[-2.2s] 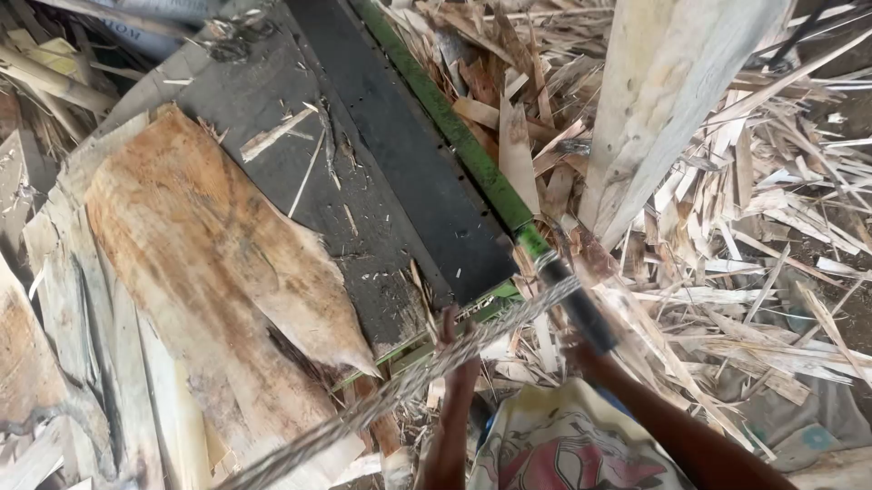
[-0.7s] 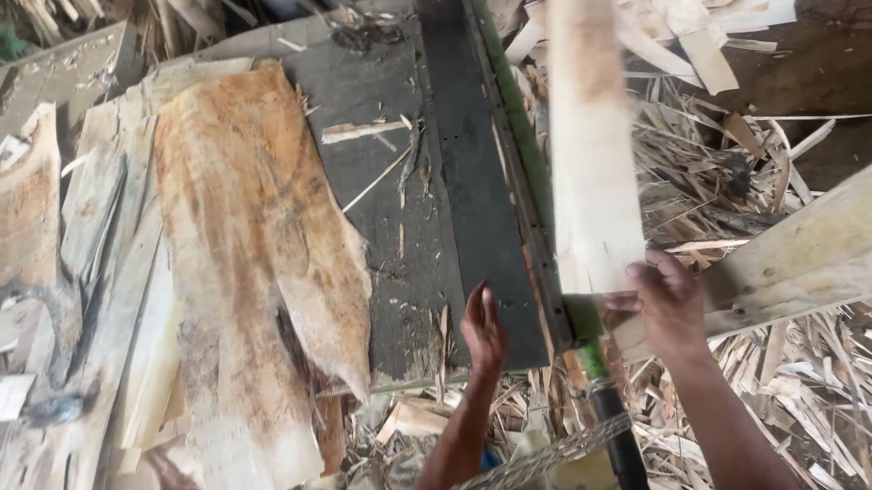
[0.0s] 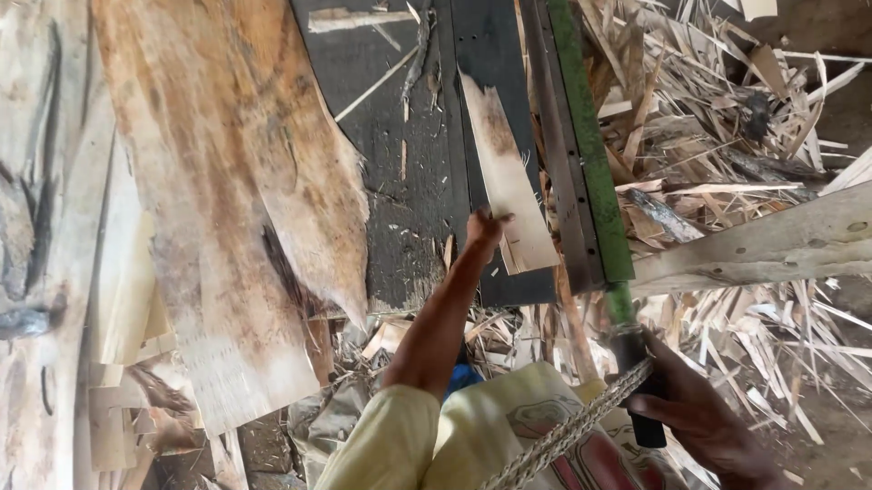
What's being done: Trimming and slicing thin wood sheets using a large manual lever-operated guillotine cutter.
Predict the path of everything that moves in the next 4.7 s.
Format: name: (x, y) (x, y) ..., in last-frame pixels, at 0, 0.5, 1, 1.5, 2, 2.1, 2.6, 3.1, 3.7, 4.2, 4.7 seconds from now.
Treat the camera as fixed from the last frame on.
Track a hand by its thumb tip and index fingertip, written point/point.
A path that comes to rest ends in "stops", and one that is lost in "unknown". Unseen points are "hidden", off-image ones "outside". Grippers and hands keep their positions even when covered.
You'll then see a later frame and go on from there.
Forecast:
green guillotine blade lever with black handle: (586, 150) (562, 168) (585, 158) (559, 159) (563, 161) (562, 163) (574, 163) (578, 157) (586, 157) hidden hidden
short narrow veneer strip with brown patch: (507, 177) (515, 164) (517, 164) (498, 159) (415, 145) (456, 161) (473, 201) (478, 202) (450, 229) (425, 296) (23, 272)
left hand: (512, 215)/(496, 209) (520, 203)/(497, 201) (515, 203)/(498, 200) (507, 200)/(499, 200) (427, 186)/(412, 184) (434, 205)/(421, 194) (416, 207)/(410, 197) (420, 209)/(416, 193) (446, 278)/(436, 267) (423, 367)/(413, 340) outside
right hand: (633, 391)/(637, 337) (588, 359)/(602, 324) (608, 351)/(621, 318) (577, 344)/(591, 323) (584, 347)/(599, 325) (586, 354)/(601, 328) (593, 356)/(609, 331) (607, 352)/(610, 322) (612, 348)/(622, 338) (566, 361)/(557, 352) (420, 395)/(424, 381)

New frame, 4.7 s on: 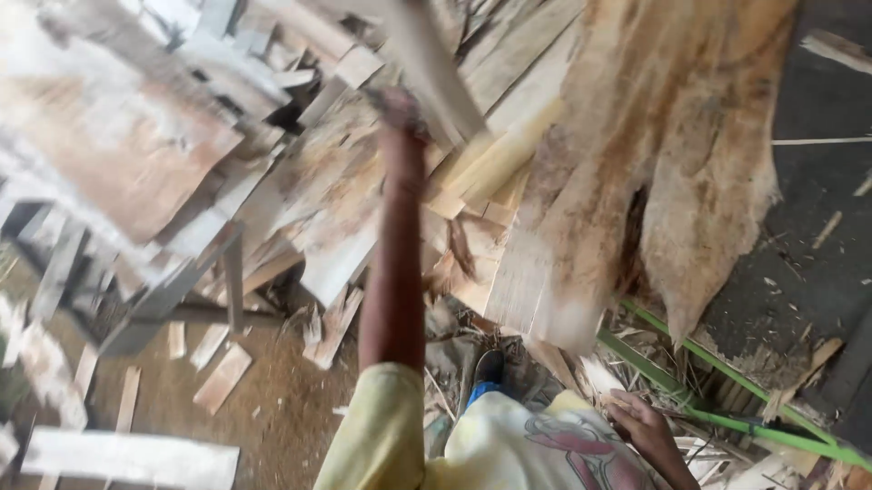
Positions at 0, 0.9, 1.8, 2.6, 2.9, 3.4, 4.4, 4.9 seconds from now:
short narrow veneer strip with brown patch: (436, 68) outside stops
large orange-brown veneer sheet with dark split: (654, 129) (654, 147) (658, 153) (627, 180) (639, 164) (706, 191) (747, 245) (793, 267)
left hand: (401, 99)/(417, 112) (524, 255)/(518, 263) (544, 246)/(543, 241) (494, 263)/(507, 265) (510, 277)/(511, 277) (533, 278)/(536, 277) (578, 327)/(589, 312) (603, 353)/(608, 340)
right hand: (614, 403)/(611, 394) (542, 362)/(580, 310) (563, 365)/(595, 308) (665, 331)/(660, 331) (683, 312)/(698, 330) (746, 391)/(740, 403) (766, 460)/(758, 448) outside

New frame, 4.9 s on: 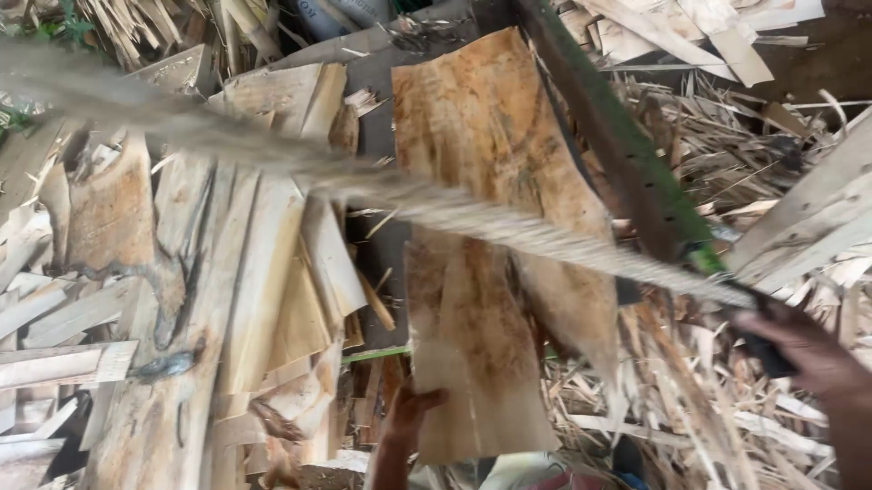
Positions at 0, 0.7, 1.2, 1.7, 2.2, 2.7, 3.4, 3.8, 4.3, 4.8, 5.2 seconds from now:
green guillotine blade lever with black handle: (627, 150) (630, 131) (615, 144) (621, 151) (615, 159) (614, 149) (623, 144) stops
large orange-brown veneer sheet with dark split: (490, 225) (498, 198) (495, 191) (499, 192) (496, 192) (489, 194) (492, 204) (486, 210) (499, 222) (508, 184) (504, 206)
left hand: (440, 400)/(441, 384) (457, 353)/(451, 336) (463, 339)/(449, 327) (466, 338)/(439, 330) (465, 339)/(451, 329) (450, 329)/(464, 326) (462, 403)/(462, 400) (455, 424)/(457, 426) (476, 413)/(479, 417) (544, 364)/(561, 359) (452, 379)/(480, 366)
right hand: (749, 310)/(726, 303) (709, 333)/(704, 294) (698, 337)/(696, 316) (684, 335)/(686, 312) (679, 350)/(690, 328) (700, 332)/(703, 317) (669, 371)/(660, 345) (621, 331)/(627, 320) (592, 286)/(596, 295) (439, 277)/(457, 294) (569, 361)/(579, 364)

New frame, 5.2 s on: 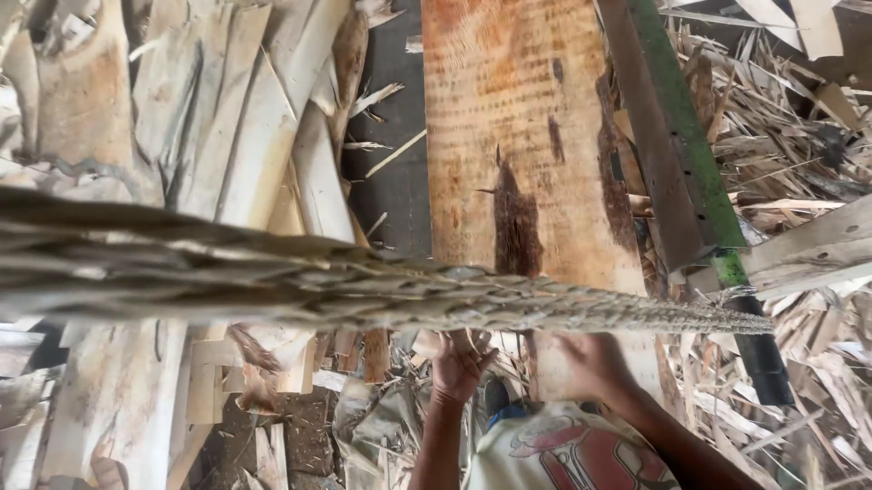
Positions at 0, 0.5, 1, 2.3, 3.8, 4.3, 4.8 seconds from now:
left hand: (437, 332)/(467, 324) (445, 301)/(458, 310) (448, 291)/(451, 300) (451, 301)/(447, 298) (450, 304)/(445, 294) (453, 302)/(448, 292) (454, 297)/(444, 288)
right hand: (557, 338)/(566, 342) (752, 332)/(721, 324) (719, 339)/(712, 323) (703, 339)/(712, 305) (704, 341)/(714, 311) stops

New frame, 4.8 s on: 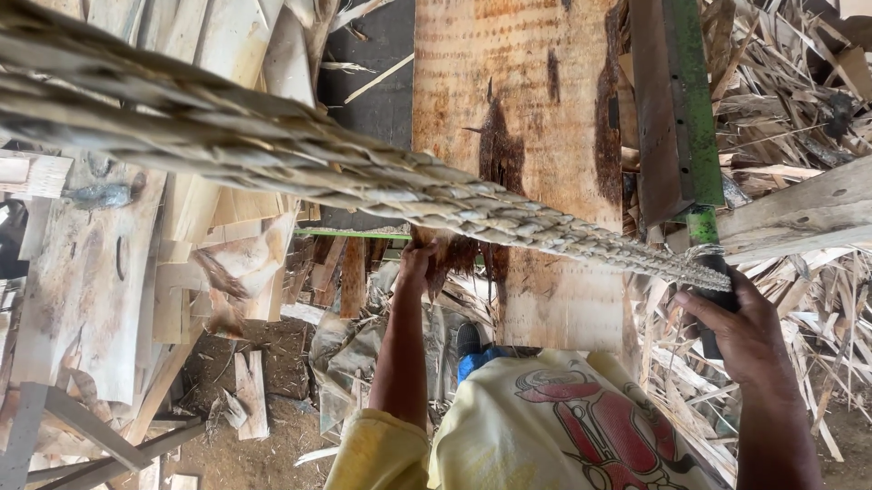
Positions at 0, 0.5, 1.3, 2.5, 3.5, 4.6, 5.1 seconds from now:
green guillotine blade lever with black handle: (692, 88) (686, 77) (704, 70) (715, 69) (715, 69) hidden hidden
large orange-brown veneer sheet with dark split: (518, 109) (516, 106) (524, 95) (519, 117) (442, 113) (264, 158) (104, 213)
left hand: (438, 241)/(429, 232) (435, 245)/(432, 240) (442, 237)/(443, 245) (424, 255)/(424, 255) (368, 217)/(359, 189) (280, 292)/(273, 276) (129, 367)/(117, 351)
right hand: (681, 297)/(693, 272) (681, 298)/(693, 268) (734, 286)/(699, 259) (602, 193)/(607, 192) (556, 324)/(548, 319) (496, 285)/(498, 270) (396, 248)/(397, 237)

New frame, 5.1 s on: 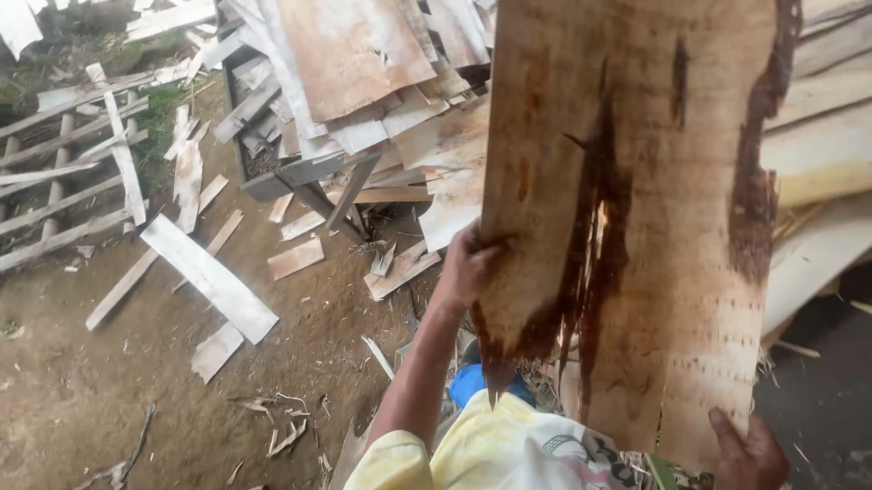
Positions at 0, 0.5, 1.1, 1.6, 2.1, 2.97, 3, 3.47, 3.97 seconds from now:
large orange-brown veneer sheet with dark split: (634, 122) (452, 72) (478, 147) (416, 198) (392, 198) (425, 206) (425, 207) (430, 185) outside
left hand: (510, 242)/(517, 221) (387, 154)/(372, 140) (401, 146)/(386, 142) (349, 232)/(342, 223) (346, 243)/(339, 234) (361, 243)/(349, 235) (361, 243)/(348, 235) (362, 238)/(354, 229) outside
right hand: (717, 411)/(724, 400) (599, 228)/(606, 221) (625, 300)/(642, 290) (497, 186)/(516, 166) (459, 154)/(458, 159) (502, 195)/(516, 188) (505, 200)/(522, 191) (528, 211)/(545, 216) outside

